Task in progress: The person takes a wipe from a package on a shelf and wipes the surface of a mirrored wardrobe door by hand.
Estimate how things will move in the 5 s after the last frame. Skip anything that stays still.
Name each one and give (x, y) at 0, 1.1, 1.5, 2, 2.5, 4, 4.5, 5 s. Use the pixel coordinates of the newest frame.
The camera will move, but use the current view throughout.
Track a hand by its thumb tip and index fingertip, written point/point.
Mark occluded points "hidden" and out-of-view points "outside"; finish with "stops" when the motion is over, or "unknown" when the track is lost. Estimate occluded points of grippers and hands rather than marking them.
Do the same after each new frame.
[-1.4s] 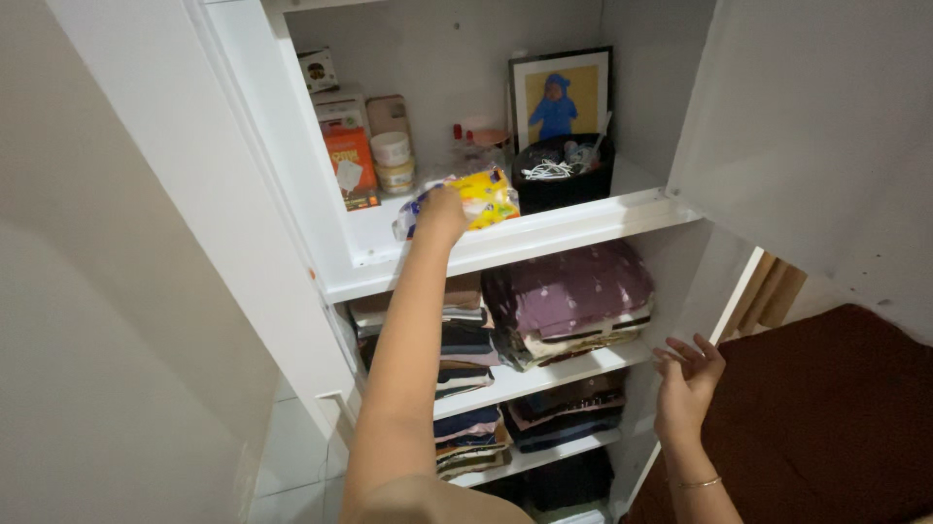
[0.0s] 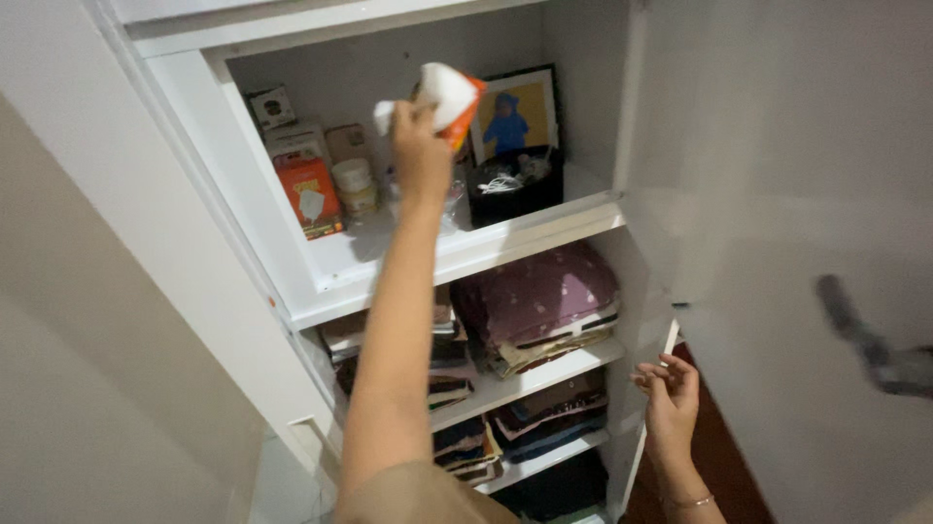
white cabinet door with lock: (780, 218) (780, 218) (780, 218) (780, 218) (780, 218) (780, 218) (780, 218) (659, 174)
yellow and orange wipe package: (456, 111) (511, 158) (511, 158) (493, 155) (527, 144) (487, 140) stops
white wipe: (434, 90) (437, 194) (408, 222) (408, 221) (355, 217) (373, 183) (403, 205) (370, 309)
clear plastic bag: (449, 201) (449, 201) (449, 201) (433, 205) (406, 155) (511, 112) (483, 113) (483, 113)
left hand: (436, 126)/(434, 114) (415, 182)/(416, 177) (393, 214)/(392, 212) (416, 237)/(415, 197) (381, 177)/(373, 165) (363, 162)/(357, 146) (376, 168)/(377, 164) (358, 258)/(361, 241)
right hand: (654, 373)/(662, 359) (539, 357)/(582, 313) (475, 259)/(481, 235) (462, 208)/(449, 176) (474, 179)/(475, 153) (554, 132)/(546, 110) (617, 239)/(645, 235) (638, 258)/(647, 255)

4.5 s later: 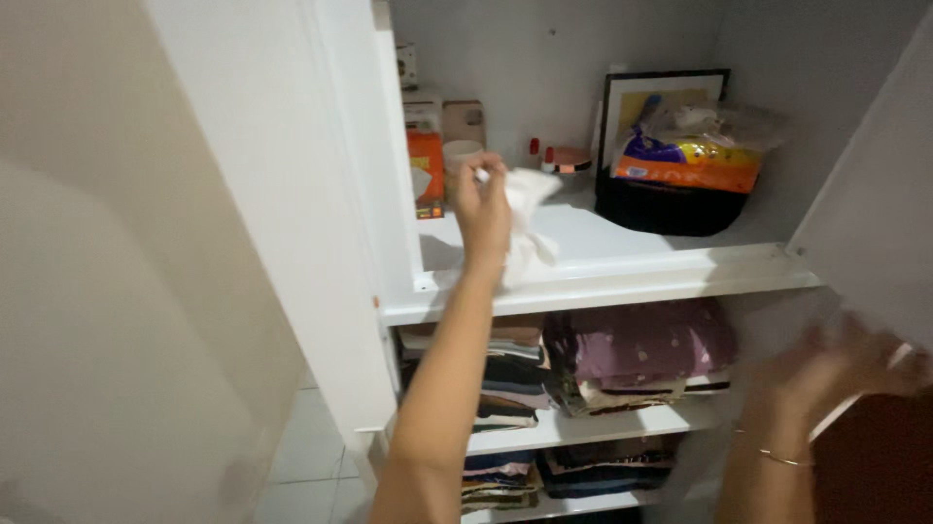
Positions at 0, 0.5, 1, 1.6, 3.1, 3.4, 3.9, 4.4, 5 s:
white cabinet door with lock: (882, 189) (932, 253) (600, 142) (513, 227) (390, 291) stops
white wipe: (525, 221) (485, 381) (385, 489) outside outside outside (142, 498) (220, 488) (102, 480)
left hand: (501, 171)/(502, 165) (479, 311)/(485, 289) (378, 414)/(390, 368) (363, 505)/(372, 466) outside outside (218, 484)/(172, 454) (316, 487)/(254, 476) (173, 477)/(127, 477)
right hand: (813, 311)/(857, 314) (865, 360)/(872, 354) (574, 297)/(569, 286) (379, 306)/(376, 262) outside (294, 491)/(285, 471) (330, 450)/(297, 419) (339, 434)/(311, 406) (333, 446)/(308, 422)

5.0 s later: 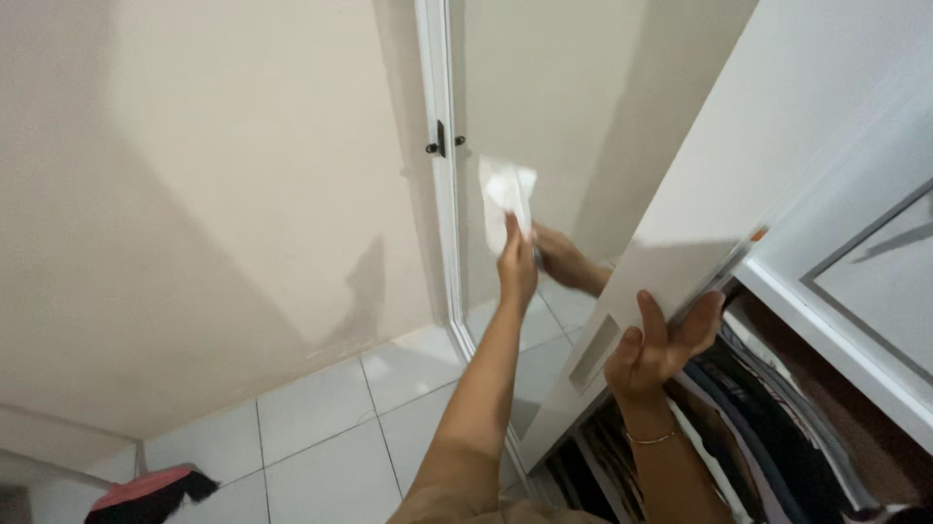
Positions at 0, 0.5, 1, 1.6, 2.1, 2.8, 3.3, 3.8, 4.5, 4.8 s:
white wipe: (504, 201) (513, 254) (580, 223) (493, 223) (554, 241) (541, 321) (541, 265) (558, 216) (561, 165) (543, 296)
left hand: (525, 237)/(511, 212) (523, 257)/(531, 266) (599, 241)/(602, 243) (501, 228)/(511, 229) (572, 252)/(567, 248) (564, 327)/(562, 337) (576, 299)/(572, 299) (593, 225)/(589, 238) (565, 133)/(570, 158) (535, 279)/(541, 286)
right hand: (635, 332)/(642, 297) (631, 332)/(638, 298) (629, 325)/(635, 294) (624, 331)/(635, 304) (630, 319)/(639, 295) (630, 321)/(641, 295) (631, 316)/(640, 289) (631, 316)/(640, 288) (595, 327)/(607, 304) (584, 315)/(591, 300)

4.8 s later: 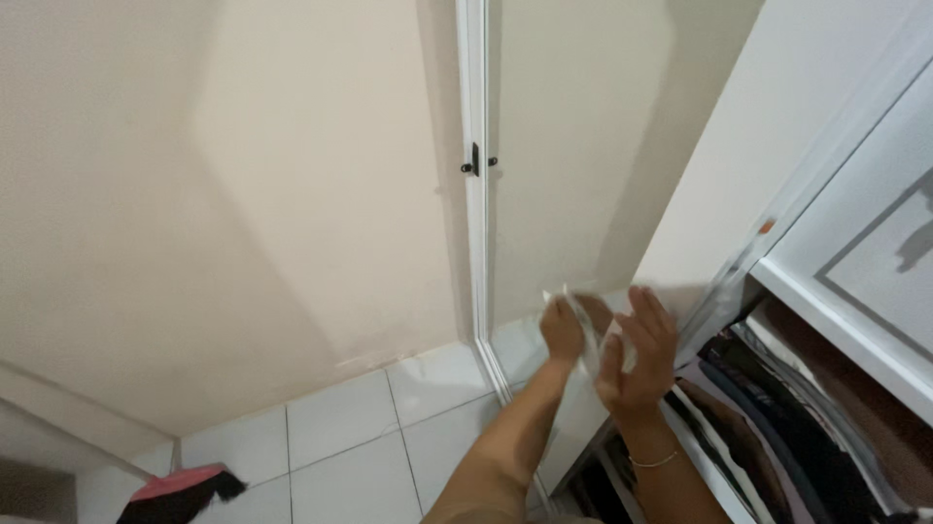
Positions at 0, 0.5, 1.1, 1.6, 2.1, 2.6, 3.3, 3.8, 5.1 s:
white wipe: (569, 313) (580, 197) (564, 343) (524, 237) (563, 316) (567, 195) (572, 224) (544, 398) (548, 361)
left hand: (561, 296)/(567, 302) (577, 179)/(588, 204) (552, 309)/(560, 322) (516, 219)/(527, 227) (546, 291)/(556, 296) (565, 173)/(574, 182) (569, 212)/(577, 218) (523, 326)/(530, 328) (537, 337)/(540, 343)
right hand: (612, 327)/(620, 311) (605, 350)/(603, 344) (591, 357)/(591, 343) (591, 349)/(597, 343) (591, 357)/(594, 346) (611, 375)/(613, 353) (606, 362)/(609, 345) (587, 353)/(592, 332) (610, 342)/(586, 331)

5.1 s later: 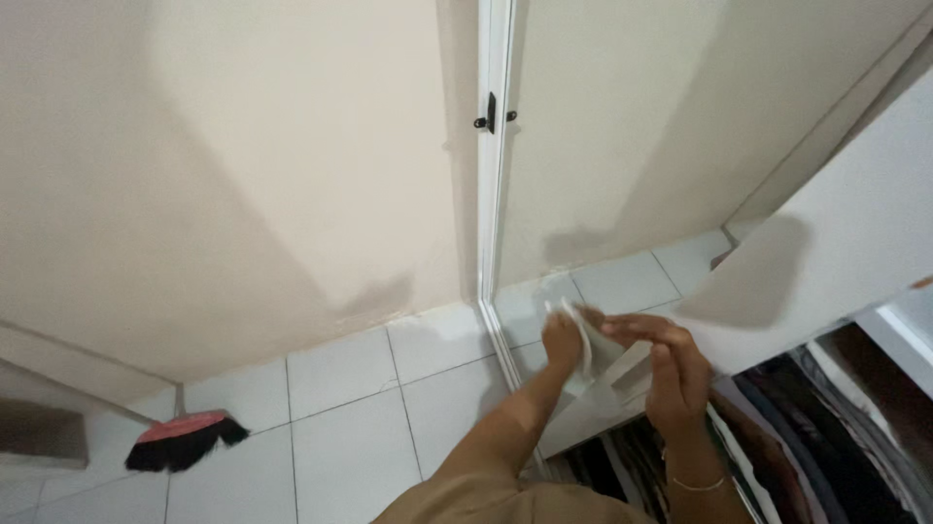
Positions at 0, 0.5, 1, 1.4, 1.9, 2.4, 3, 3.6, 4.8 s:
white wipe: (574, 335) (558, 385) (553, 414) (536, 424) (510, 359) (546, 393) (515, 361) (514, 372) (524, 357)
left hand: (564, 310)/(566, 315) (549, 368)/(555, 371) (530, 385)/(531, 386) (528, 405)/(542, 402) (511, 368)/(514, 364) (547, 386)/(563, 379) (517, 361)/(526, 358) (516, 371)/(531, 374) (524, 353)/(535, 359)
right hand: (660, 337)/(632, 323) (549, 409)/(556, 353) (562, 401)/(561, 393) (548, 415)/(538, 394) (570, 432)/(553, 410) (537, 437)/(523, 413) (520, 441)/(512, 414) (526, 428)/(527, 391) (536, 442)/(525, 425)

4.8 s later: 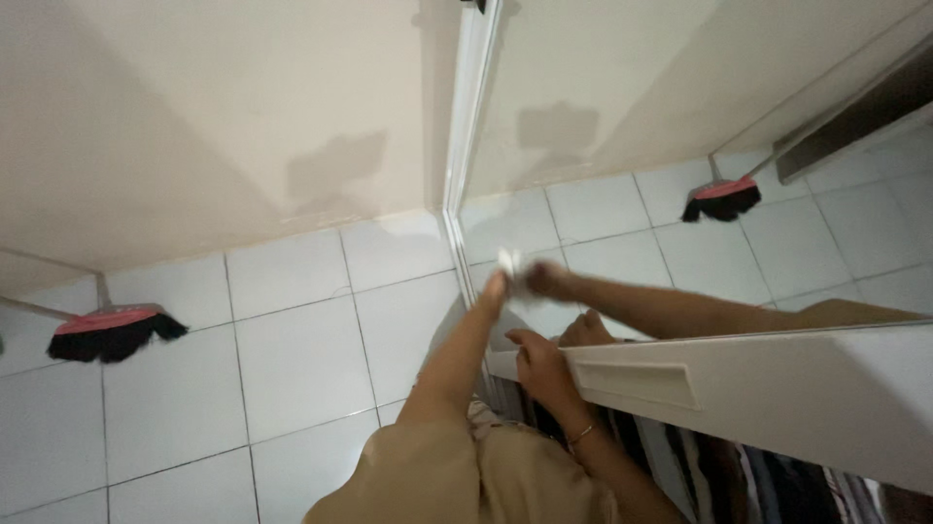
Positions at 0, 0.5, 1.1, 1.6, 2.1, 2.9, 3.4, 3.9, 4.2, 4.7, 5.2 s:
white wipe: (506, 268) (517, 220) (509, 213) (524, 289) (517, 313) (504, 210) (525, 255) (501, 208) (509, 139) (511, 218) (500, 56)
left hand: (506, 264)/(518, 270) (511, 236)/(523, 231) (500, 220)/(505, 231) (509, 284)/(528, 288) (515, 300)/(535, 303) (496, 217)/(513, 213) (537, 255)/(541, 252) (505, 208)/(515, 204) (505, 152)/(519, 140) (511, 206)/(519, 215) (504, 76)/(516, 81)
right hand: (522, 350)/(511, 334) (522, 345)/(513, 330) (529, 389)/(531, 389) (529, 375)/(527, 377) (529, 365)/(523, 360) (532, 368)/(525, 370) (537, 313)/(526, 301) (541, 307)/(529, 302) stops

